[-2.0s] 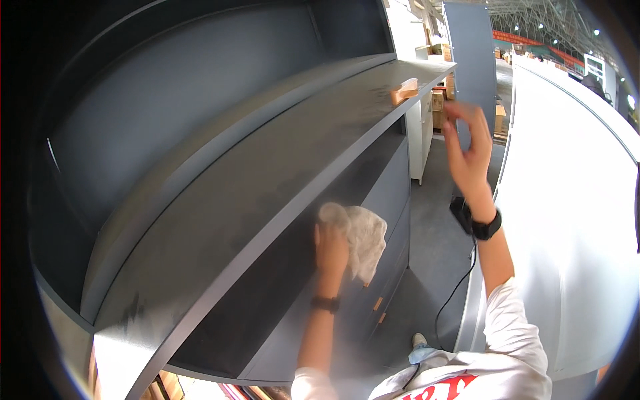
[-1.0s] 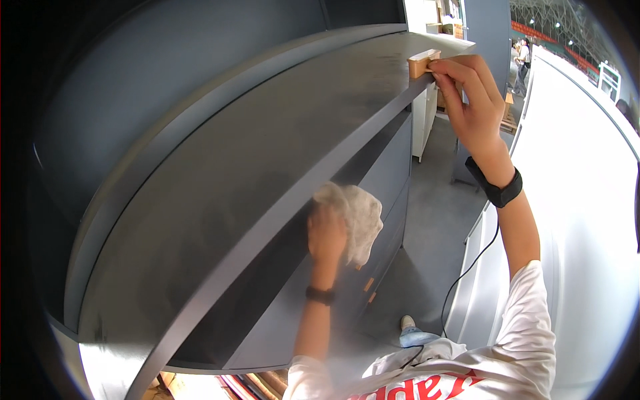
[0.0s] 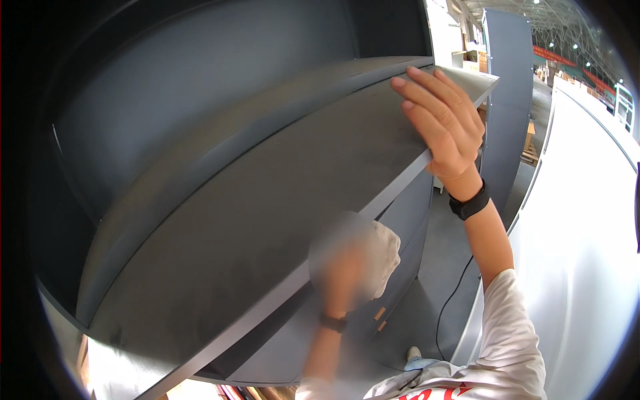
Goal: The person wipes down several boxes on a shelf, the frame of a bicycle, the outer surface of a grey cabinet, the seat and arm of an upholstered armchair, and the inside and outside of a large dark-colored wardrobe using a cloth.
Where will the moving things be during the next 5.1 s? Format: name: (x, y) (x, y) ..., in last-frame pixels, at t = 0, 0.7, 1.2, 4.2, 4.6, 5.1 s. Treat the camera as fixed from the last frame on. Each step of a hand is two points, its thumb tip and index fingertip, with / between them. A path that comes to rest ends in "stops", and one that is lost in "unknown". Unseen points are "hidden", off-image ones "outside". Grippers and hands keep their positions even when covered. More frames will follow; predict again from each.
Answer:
beige cleaning cloth: (378, 257) (386, 254) (381, 256) (287, 294) stops
dark grey flip-up cabinet door with wooden handle: (290, 200) (319, 170) (271, 219) (248, 165) (228, 172) (190, 188)
right hand: (401, 119)/(408, 106) (400, 127)/(410, 121) (413, 122)/(418, 114) (370, 88)/(370, 60) (332, 110)/(336, 71) (330, 195)/(329, 159)

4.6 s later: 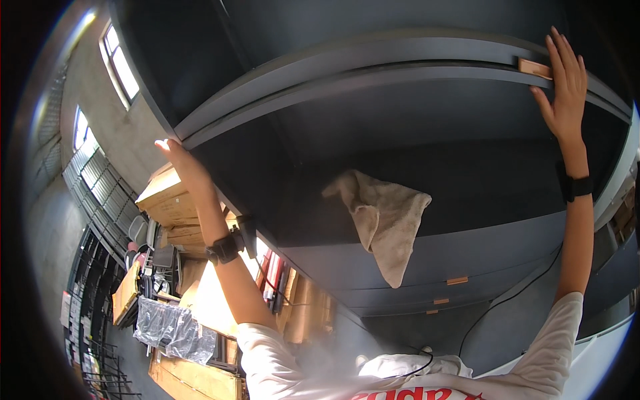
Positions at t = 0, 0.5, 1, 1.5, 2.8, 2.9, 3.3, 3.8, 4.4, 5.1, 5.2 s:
beige cleaning cloth: (385, 218) (385, 218) (360, 214) (296, 233) (305, 189) (306, 188) (309, 184) (301, 206) (302, 210) (301, 186) (308, 178)
dark grey flip-up cabinet door with wooden handle: (400, 72) (352, 64) stops
left hand: (171, 143)/(161, 140) (256, 166)/(214, 152) (375, 236)/(370, 216) (317, 259)/(305, 240) (333, 218)/(316, 201) (335, 219)/(316, 202) (338, 218)/(318, 203) (339, 251)/(314, 232) (322, 245)/(310, 226) (326, 226)/(311, 205) (332, 216)/(317, 195)
right hand: (530, 79)/(546, 42) (488, 159)/(507, 123) (361, 233)/(369, 210) (305, 241)/(297, 228) (300, 180)/(303, 175) (302, 177)/(304, 172) (305, 172)/(304, 170) (299, 205)/(298, 202) (290, 213)/(298, 212) (294, 199)/(292, 190) (301, 183)/(301, 180)

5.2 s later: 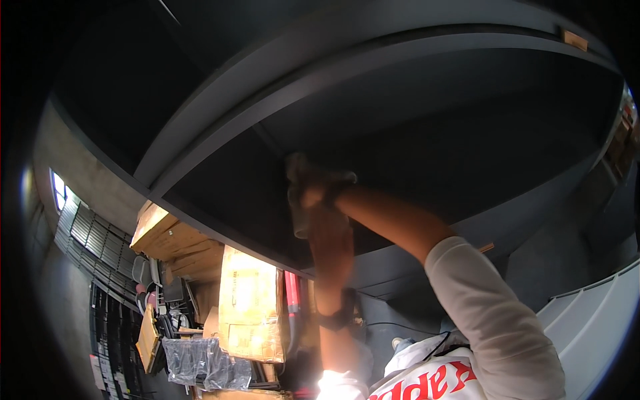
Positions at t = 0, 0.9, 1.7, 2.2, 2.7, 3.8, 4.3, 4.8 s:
beige cleaning cloth: (310, 192) (347, 167) (472, 117) (484, 111) (538, 100) (566, 124) (560, 149) (497, 166)
left hand: (350, 230)/(327, 210) (387, 221)/(364, 192) (503, 175)/(493, 140) (525, 144)/(513, 125) (551, 125)/(540, 114) (574, 156)/(563, 140) (561, 188)/(554, 163) (494, 232)/(496, 192)
right hand: (302, 198)/(299, 193) (335, 160)/(332, 149) (454, 109)/(460, 112) (474, 99)/(474, 104) (527, 87)/(525, 85) (560, 121)/(565, 118) (560, 144)/(569, 138) (498, 151)/(501, 135)

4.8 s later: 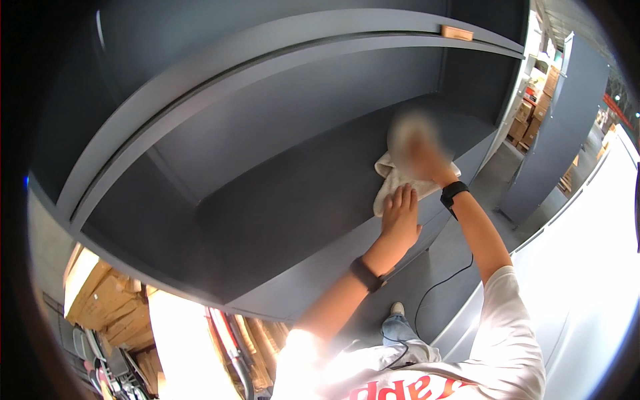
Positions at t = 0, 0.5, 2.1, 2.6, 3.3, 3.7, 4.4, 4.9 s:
beige cleaning cloth: (408, 168) (296, 229) (323, 185) (415, 141) (450, 127) (464, 125) (488, 149) (460, 169)
left hand: (418, 226)/(412, 190) (318, 289)/(293, 263) (287, 177)/(279, 161) (398, 125)/(386, 113) (439, 114)/(434, 104) (456, 117)/(457, 109) (487, 153)/(492, 150) (464, 173)/(469, 168)
right hand: (406, 155)/(407, 140) (292, 233)/(289, 213) (328, 220)/(326, 192) (415, 165)/(420, 144) (446, 147)/(453, 131) (459, 145)/(462, 132) (464, 159)/(468, 145) (453, 189)/(451, 177)

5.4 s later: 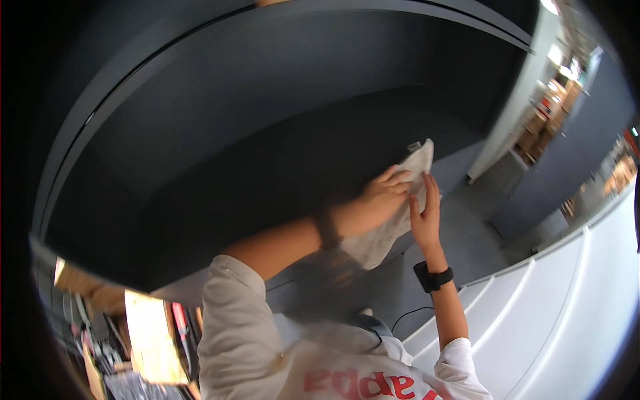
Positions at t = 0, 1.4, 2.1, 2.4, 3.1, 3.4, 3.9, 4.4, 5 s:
beige cleaning cloth: (392, 210) (198, 287) (373, 193) (413, 174) (461, 141) (461, 146) (449, 170) (380, 214) (304, 178)
dark grey flip-up cabinet door with wooden handle: (215, 30) (215, 30) (215, 30) (215, 30) (215, 30) (215, 30) (215, 30) (215, 30) (273, 55)
left hand: (396, 200)/(404, 193) (194, 282)/(168, 265) (393, 184)/(393, 144) (434, 154)/(422, 127) (479, 134)/(470, 125) (483, 150)/(478, 146) (465, 171)/(469, 155) (377, 175)/(377, 164) (229, 38)/(248, 55)
right hand: (415, 197)/(422, 177) (177, 278)/(168, 266) (388, 168)/(395, 136) (436, 166)/(443, 141) (476, 155)/(483, 133) (482, 157)/(490, 142) (463, 185)/(463, 172) (436, 93)/(441, 53) (358, 3)/outside

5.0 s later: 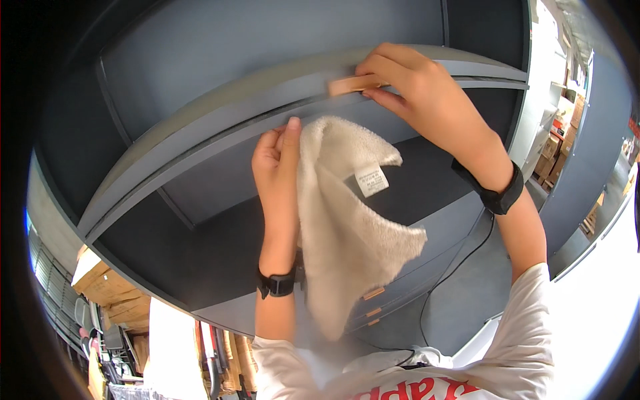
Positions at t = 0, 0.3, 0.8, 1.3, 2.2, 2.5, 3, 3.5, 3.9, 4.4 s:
beige cleaning cloth: (345, 215) (366, 203) (422, 287) (456, 328) (394, 332) (402, 351) (427, 377) (447, 397) (428, 375) (393, 336)
dark grey flip-up cabinet door with wooden handle: (305, 108) (309, 107) (289, 180) (271, 206) (424, 126) (417, 140) (438, 183) (417, 193) (340, 214) (329, 189)
left hand: (293, 116)/(304, 128) (298, 120)/(310, 130) (400, 223)/(403, 196) (465, 260)/(459, 232) (404, 281)/(399, 271) (397, 291)/(396, 283) (389, 301)/(393, 297) (372, 311)/(381, 310) (360, 337)/(376, 337) (360, 305)/(363, 297)
right hand: (375, 93)/(372, 75) (394, 99)/(393, 91) (490, 151)/(509, 147) (555, 185)/(562, 172) (564, 247)/(580, 240) (595, 291)/(600, 279) (560, 381)/(572, 365) (501, 367)/(507, 366) (449, 340)/(453, 343) (401, 295)/(399, 290)

